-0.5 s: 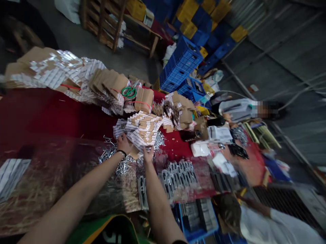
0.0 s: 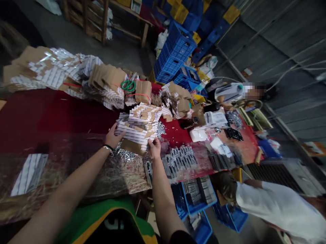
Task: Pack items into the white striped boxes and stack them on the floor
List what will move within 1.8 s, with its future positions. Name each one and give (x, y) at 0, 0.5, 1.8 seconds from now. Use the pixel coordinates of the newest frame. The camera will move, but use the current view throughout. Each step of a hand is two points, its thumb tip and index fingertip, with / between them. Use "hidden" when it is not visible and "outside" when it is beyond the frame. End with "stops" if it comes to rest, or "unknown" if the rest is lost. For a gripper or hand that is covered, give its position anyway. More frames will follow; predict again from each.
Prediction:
white striped cardboard box blank: (134, 138) (125, 173) (119, 166)
left hand: (124, 132)/(121, 128) (111, 175)/(105, 166) (112, 156)/(111, 157)
right hand: (150, 140)/(151, 138) (138, 161)/(133, 160) (112, 178)/(113, 177)

